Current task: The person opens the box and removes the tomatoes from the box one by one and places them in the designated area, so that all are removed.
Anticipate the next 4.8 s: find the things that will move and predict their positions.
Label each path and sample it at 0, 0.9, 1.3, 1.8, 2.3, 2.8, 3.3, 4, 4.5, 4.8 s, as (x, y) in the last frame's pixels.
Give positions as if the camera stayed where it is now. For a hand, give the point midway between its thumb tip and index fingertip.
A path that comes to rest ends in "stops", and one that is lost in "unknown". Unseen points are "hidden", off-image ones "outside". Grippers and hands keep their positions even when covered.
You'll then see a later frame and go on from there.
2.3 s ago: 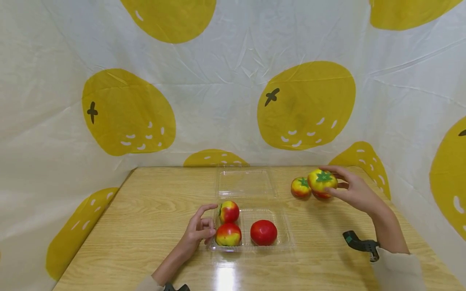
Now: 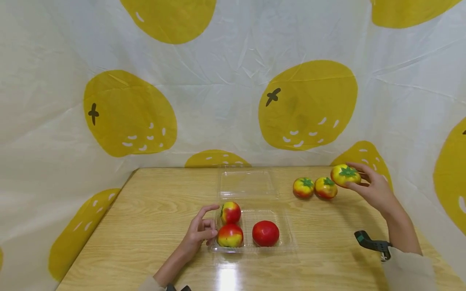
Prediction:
red and yellow tomato with green stem: (345, 175) (351, 178) (353, 179) (350, 181) (349, 187) stops
right hand: (353, 173) (357, 174) (359, 175) (356, 177) (356, 181) stops

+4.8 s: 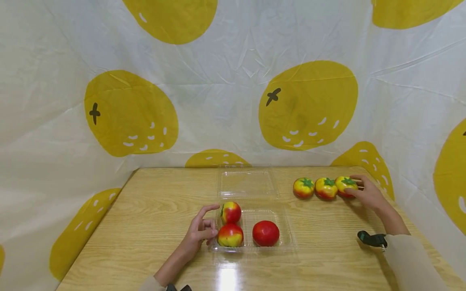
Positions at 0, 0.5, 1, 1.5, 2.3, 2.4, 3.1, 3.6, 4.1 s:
right hand: (355, 183) (356, 182) (359, 181) (359, 175) (349, 168) (347, 168) (331, 170) (317, 176) (301, 183)

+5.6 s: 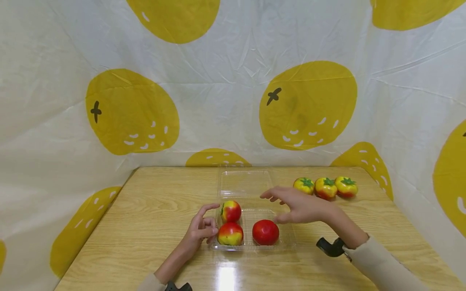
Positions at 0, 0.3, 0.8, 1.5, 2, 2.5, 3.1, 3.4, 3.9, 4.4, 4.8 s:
red and yellow tomato with green stem: (265, 232) (265, 232) (265, 232) (265, 233) (264, 231) (262, 228) (261, 224) (261, 223) (262, 216) (266, 210) (271, 207)
right hand: (272, 211) (272, 218) (270, 227) (271, 235) (269, 233) (266, 231) (266, 229) (266, 225) (267, 218) (269, 211) (274, 209)

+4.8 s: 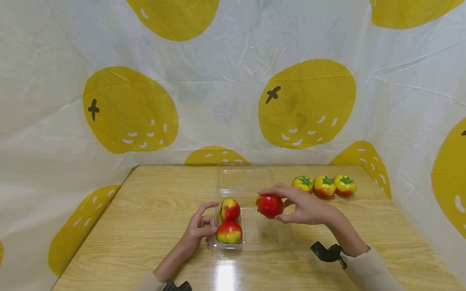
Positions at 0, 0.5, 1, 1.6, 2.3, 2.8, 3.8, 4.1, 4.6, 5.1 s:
red and yellow tomato with green stem: (270, 205) (275, 201) (281, 198) (286, 199) (297, 191) (307, 186) (315, 190) (315, 192) (314, 196) (313, 200)
right hand: (273, 208) (279, 203) (284, 200) (291, 200) (302, 191) (312, 187) (321, 190) (322, 192) (321, 196) (320, 199)

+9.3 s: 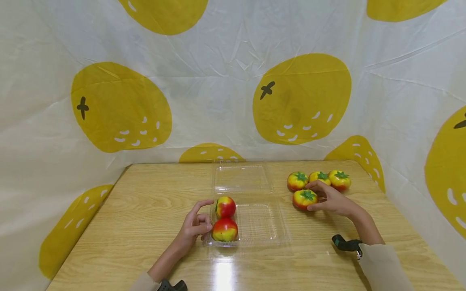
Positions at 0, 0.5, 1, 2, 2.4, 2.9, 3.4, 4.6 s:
right hand: (313, 198) (313, 197) (315, 196) (317, 188) (315, 185) (304, 185) (294, 188) (270, 195)

